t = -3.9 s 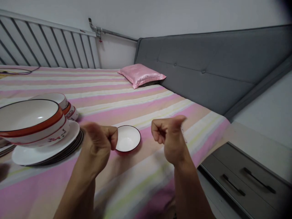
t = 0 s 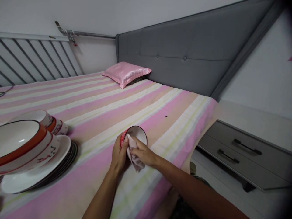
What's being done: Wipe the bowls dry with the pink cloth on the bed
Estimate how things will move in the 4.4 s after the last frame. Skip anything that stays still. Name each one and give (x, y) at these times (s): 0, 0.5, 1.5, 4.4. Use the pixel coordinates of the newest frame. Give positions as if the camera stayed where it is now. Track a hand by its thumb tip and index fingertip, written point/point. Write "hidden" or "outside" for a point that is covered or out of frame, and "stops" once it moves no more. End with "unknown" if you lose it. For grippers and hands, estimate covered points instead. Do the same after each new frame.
pink cloth: (135, 155) (133, 146) (132, 148) hidden
right hand: (131, 152)/(124, 143) (137, 160)/(132, 153) (134, 159)/(129, 150) unknown

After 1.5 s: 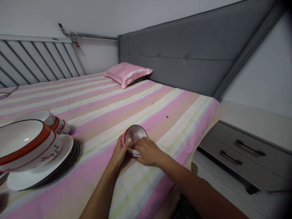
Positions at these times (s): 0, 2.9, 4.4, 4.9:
pink cloth: (134, 148) hidden (165, 131) (169, 130)

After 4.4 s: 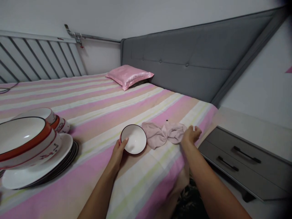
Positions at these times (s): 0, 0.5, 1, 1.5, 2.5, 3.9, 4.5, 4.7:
small red bowl with white interior: (133, 139) (134, 140) (134, 143) (134, 138) (132, 147) (132, 147) (135, 145) (136, 143)
pink cloth: (164, 134) (168, 133) (163, 124) (143, 139) (148, 137) (152, 138) (149, 146) (150, 146)
left hand: (127, 137)/(129, 136) (129, 138)/(128, 136) (131, 144)/(125, 135) (131, 149)/(131, 147) (135, 150)/(130, 135) (135, 150)/(130, 136) (133, 154)/(130, 136) (132, 156)/(131, 136)
right hand: (190, 123)/(191, 120) (148, 135)/(149, 126) (165, 119)/(162, 116) (127, 151)/(123, 145) (132, 143)/(126, 133) (129, 149)/(125, 140) (142, 131)/(132, 132) (147, 131)/(137, 129)

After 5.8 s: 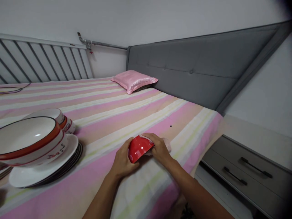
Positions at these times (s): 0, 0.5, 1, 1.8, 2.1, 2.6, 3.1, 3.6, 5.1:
pink cloth: (157, 145) (157, 147) (158, 147) (158, 150) (162, 149) (156, 151) (159, 151) (153, 152) (154, 152)
right hand: (152, 145)/(141, 135) (134, 152)/(127, 152) (148, 143)/(142, 135) (136, 147)/(129, 146) (143, 145)/(136, 139) (149, 141)/(144, 135) (135, 145)/(130, 146) (151, 145)/(141, 135) (147, 144)/(139, 136)

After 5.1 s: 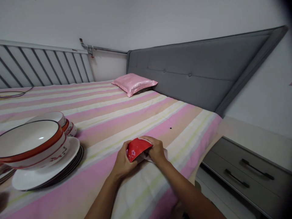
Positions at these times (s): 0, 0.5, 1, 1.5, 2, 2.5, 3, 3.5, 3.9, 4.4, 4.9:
small red bowl with white interior: (138, 148) (139, 148) (136, 152) (138, 149) (136, 151) (136, 151) (136, 149) (134, 153) (137, 149) (135, 151) (133, 147)
pink cloth: (154, 155) (154, 155) (158, 154) (154, 156) (153, 151) (157, 154) (148, 157) (150, 153) (148, 156) (146, 156) (143, 158)
left hand: (137, 159)/(135, 143) (137, 159)/(135, 142) (140, 157)/(136, 142) (139, 157)/(134, 142) (139, 157)/(134, 140) (140, 158)/(134, 144) (135, 155)/(132, 143) (136, 157)/(135, 141) (135, 157)/(134, 142) (133, 150)/(130, 143) (125, 143)/(126, 145)
right hand: (148, 147)/(140, 138) (149, 146)/(143, 137) (141, 146)/(132, 144) (149, 148)/(141, 138) (146, 147)/(136, 140) (146, 148)/(134, 141) (147, 151)/(140, 144) (143, 149)/(131, 143) (148, 149)/(139, 138) (147, 149)/(141, 143) (146, 150)/(148, 141)

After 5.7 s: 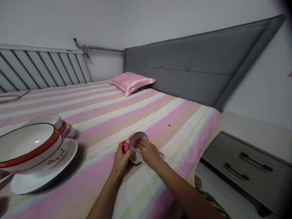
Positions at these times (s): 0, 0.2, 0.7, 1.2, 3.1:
pink cloth: (141, 155) (140, 155) (138, 168) (136, 155) (137, 150)
right hand: (140, 148)/(135, 146) (135, 156)/(132, 150) (134, 160)/(130, 156) (137, 158)/(132, 154) (136, 161)/(136, 155)

